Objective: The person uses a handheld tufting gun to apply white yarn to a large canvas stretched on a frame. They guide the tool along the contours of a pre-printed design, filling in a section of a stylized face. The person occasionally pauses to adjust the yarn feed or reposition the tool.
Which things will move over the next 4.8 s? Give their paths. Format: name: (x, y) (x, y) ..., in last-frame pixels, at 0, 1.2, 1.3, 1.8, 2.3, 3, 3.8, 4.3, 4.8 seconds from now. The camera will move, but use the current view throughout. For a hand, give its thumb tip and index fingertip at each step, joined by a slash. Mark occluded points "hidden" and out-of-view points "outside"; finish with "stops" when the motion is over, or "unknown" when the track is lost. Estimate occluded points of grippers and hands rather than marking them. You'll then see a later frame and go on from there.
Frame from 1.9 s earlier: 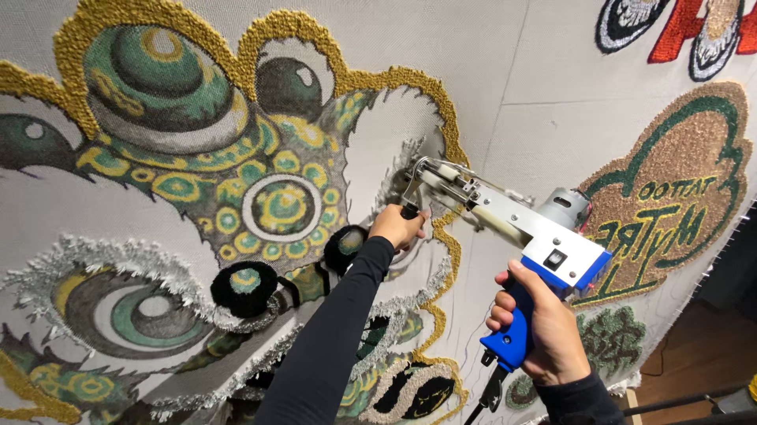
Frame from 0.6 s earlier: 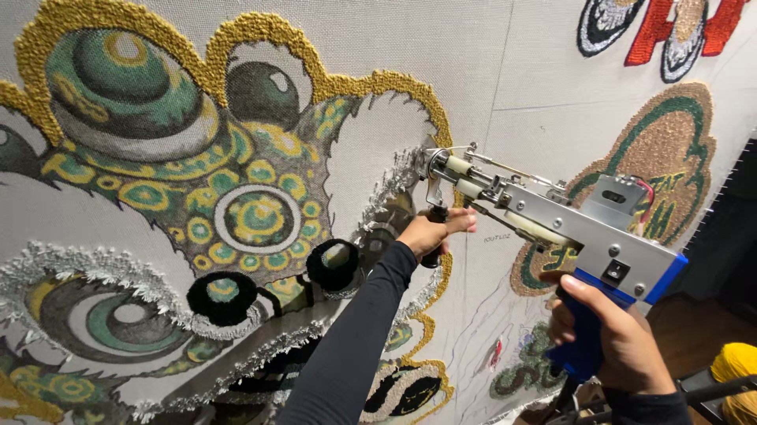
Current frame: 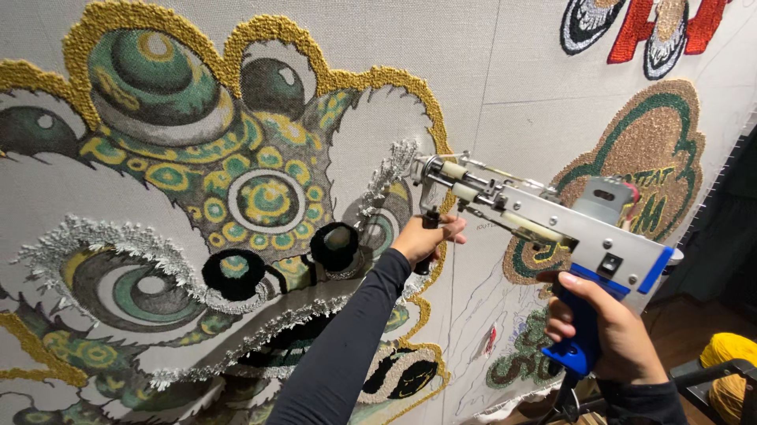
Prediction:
blue and silver tufting gun: (568, 229) (498, 213) (500, 213) (513, 201) (533, 207) (574, 236) (543, 250) (509, 234) (503, 227)
left hand: (460, 225)/(461, 226) (409, 205)/(404, 211) (409, 204)/(404, 211) (421, 192)/(415, 198) (442, 200)/(443, 194) (462, 230)/(462, 231) (448, 241)/(446, 242) (427, 218)/(423, 226) (415, 210)/(405, 223)
right hand: (570, 278)/(544, 279) (478, 247)/(469, 258) (480, 245)/(471, 258) (493, 232)/(484, 248) (523, 248)/(510, 254) (573, 291)/(566, 307) (543, 296)/(517, 293) (499, 279)/(487, 278) (485, 265)/(473, 269)

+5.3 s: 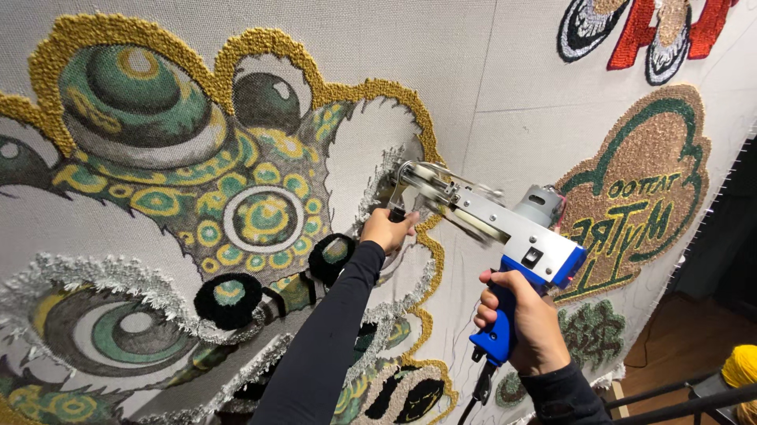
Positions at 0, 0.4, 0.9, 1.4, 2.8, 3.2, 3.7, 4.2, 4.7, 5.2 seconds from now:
blue and silver tufting gun: (511, 233) (525, 228) (574, 245) (580, 262) (503, 243) (514, 230) (533, 233) (587, 250) (566, 264) (554, 262)
left hand: (417, 215)/(409, 225) (431, 209)/(425, 215) (471, 227)/(475, 230) (466, 255)/(463, 257) (411, 225)/(402, 237) (419, 214)/(410, 229) (443, 219)/(438, 219) (473, 241)/(468, 243) (464, 257)/(462, 258) (455, 256)/(452, 254)
right hand: (498, 275)/(485, 280) (512, 274)/(497, 274) (578, 304)/(559, 302) (588, 323)/(571, 328) (491, 290)/(476, 290) (502, 276)/(487, 277) (527, 283)/(517, 285) (594, 312)/(558, 299) (576, 324)/(557, 326) (560, 320)/(531, 312)

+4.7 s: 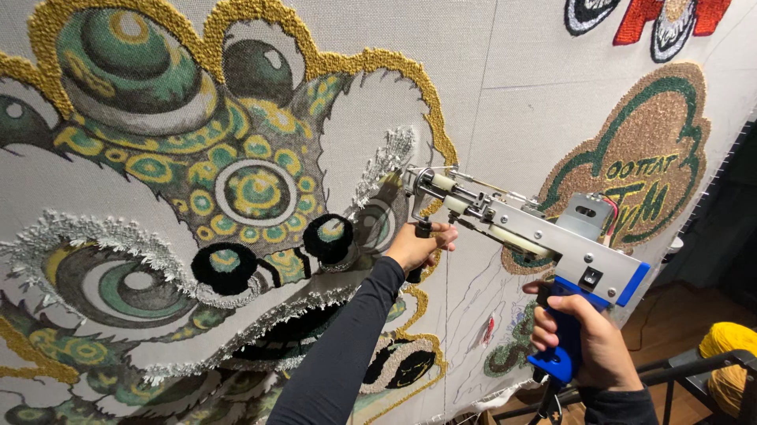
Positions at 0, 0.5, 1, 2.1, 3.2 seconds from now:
blue and silver tufting gun: (554, 243) (542, 240) (488, 227) (502, 204) (570, 246)
left hand: (454, 234)/(452, 236) (445, 232)/(443, 231) (418, 209)/(418, 214) (414, 188)/(410, 200) (465, 228)/(463, 231)
right hand: (557, 301)/(539, 303) (542, 296)/(515, 288) (480, 272)/(470, 270) (487, 249)/(474, 250) (571, 304)/(551, 302)

